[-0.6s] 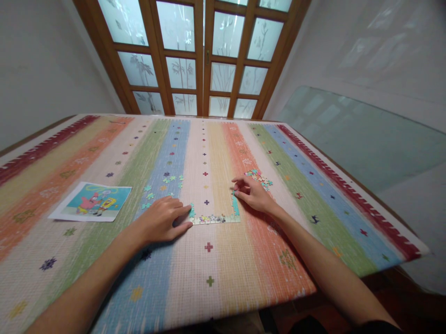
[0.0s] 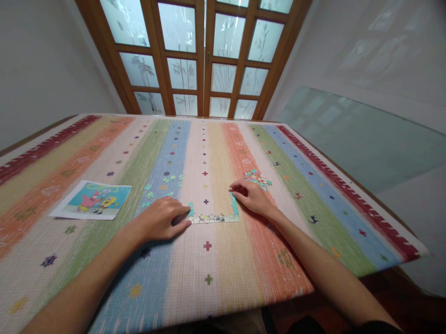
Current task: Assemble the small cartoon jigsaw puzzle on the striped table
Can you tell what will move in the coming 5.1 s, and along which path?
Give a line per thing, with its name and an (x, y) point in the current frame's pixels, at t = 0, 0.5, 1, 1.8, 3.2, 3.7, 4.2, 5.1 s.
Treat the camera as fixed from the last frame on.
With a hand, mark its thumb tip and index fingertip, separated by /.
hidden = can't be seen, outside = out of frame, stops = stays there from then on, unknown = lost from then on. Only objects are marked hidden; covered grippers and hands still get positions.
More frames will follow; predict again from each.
left hand: (190, 222)/(182, 222) (190, 221)/(182, 223) (190, 221)/(183, 222) (189, 221)/(187, 219) (188, 222)/(187, 218) (188, 222)/(189, 216) (161, 209)/(167, 195) (179, 207)/(177, 207)
right hand: (233, 193)/(230, 190) (235, 207)/(232, 202) (237, 222)/(229, 187) (238, 222)/(227, 187) (237, 221)/(230, 187) stops

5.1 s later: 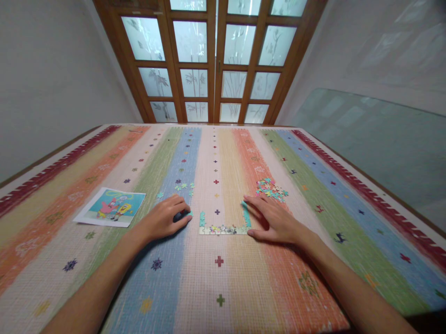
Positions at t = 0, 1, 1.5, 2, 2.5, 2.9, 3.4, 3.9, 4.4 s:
left hand: (190, 216)/(188, 216) (162, 197)/(164, 197) (153, 203)/(157, 205) (157, 212)/(155, 214) (156, 213)/(157, 213) (157, 208)/(161, 207) (157, 205)/(160, 204) (162, 205)/(160, 206) (163, 204)/(163, 205)
right hand: (250, 230)/(241, 197) (250, 229)/(237, 203) (250, 228)/(240, 205) (249, 228)/(240, 206) (250, 227)/(241, 202) (250, 228)/(241, 202) (250, 228)/(242, 197) stops

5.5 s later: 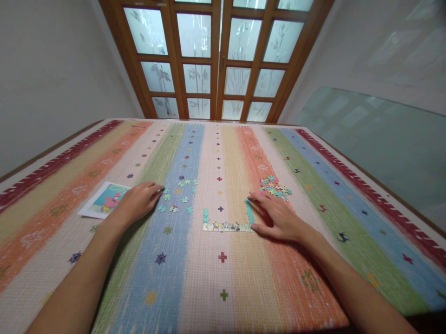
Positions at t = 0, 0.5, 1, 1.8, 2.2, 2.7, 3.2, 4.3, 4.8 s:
teal jigsaw edge piece: (190, 210) (190, 210) (190, 210) (191, 210) (201, 206) (207, 205) stops
left hand: (161, 193)/(165, 192) (164, 192)/(165, 192) (184, 211)/(193, 204) (188, 210)/(189, 209) (198, 203)/(199, 205) (204, 202)/(206, 204) stops
right hand: (254, 225)/(248, 194) (254, 226)/(248, 195) (254, 225)/(247, 198) stops

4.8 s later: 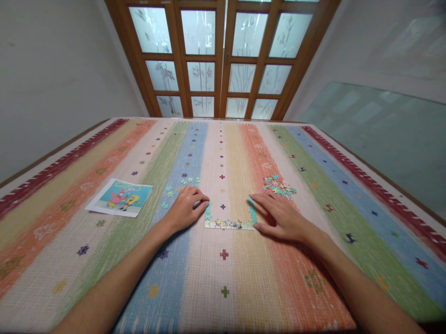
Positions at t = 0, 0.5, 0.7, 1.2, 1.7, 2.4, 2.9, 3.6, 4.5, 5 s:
left hand: (207, 203)/(209, 204) (204, 200)/(207, 202) (202, 205)/(208, 209) (201, 206)/(207, 208) (207, 217)/(205, 210) (201, 208)/(202, 205) (168, 190)/(171, 190) (159, 192)/(157, 196) (163, 205)/(163, 205) (166, 189)/(169, 187)
right hand: (256, 224)/(247, 198) (256, 224)/(248, 198) (255, 224)/(248, 198) (256, 223)/(246, 197) (258, 221)/(256, 185) (261, 215)/(259, 183) (262, 210)/(255, 188) (264, 209)/(254, 189) stops

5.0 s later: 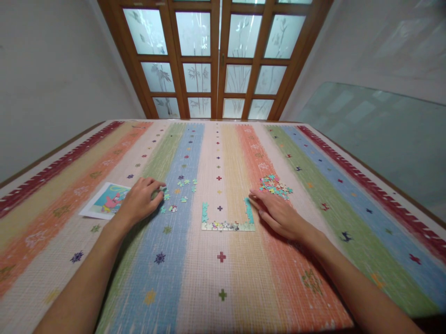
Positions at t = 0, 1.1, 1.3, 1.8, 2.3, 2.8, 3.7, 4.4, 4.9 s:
left hand: (162, 192)/(165, 190) (167, 194)/(172, 195) (173, 197)/(174, 196) (183, 197)/(180, 178) (171, 191)/(173, 177) (154, 193)/(155, 193) (164, 197)/(162, 198) stops
right hand: (260, 211)/(248, 191) (256, 212)/(247, 190) (256, 212)/(247, 191) (256, 212)/(247, 191) (255, 213)/(246, 194) (256, 212)/(246, 198) (256, 212)/(247, 194) (255, 213)/(245, 205) (255, 212)/(244, 206)

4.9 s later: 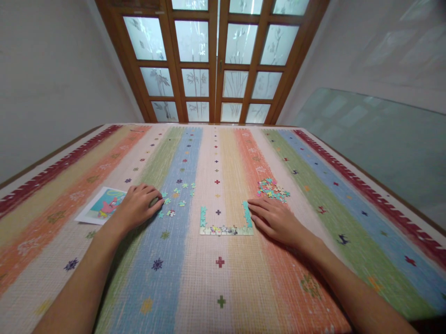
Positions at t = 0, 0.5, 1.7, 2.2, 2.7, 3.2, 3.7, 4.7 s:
left hand: (164, 202)/(160, 203) (163, 201)/(160, 203) (158, 212)/(160, 210) (152, 213)/(147, 216) (160, 216)/(148, 220) (174, 206)/(164, 217) (214, 238)/(217, 235) (216, 243)/(223, 234)
right hand: (253, 216)/(243, 210) (253, 215)/(244, 212) (253, 219)/(243, 216) (252, 220)/(244, 216) (251, 227)/(243, 216) (251, 226)/(241, 214) (246, 235)/(241, 216) (240, 235)/(243, 238)

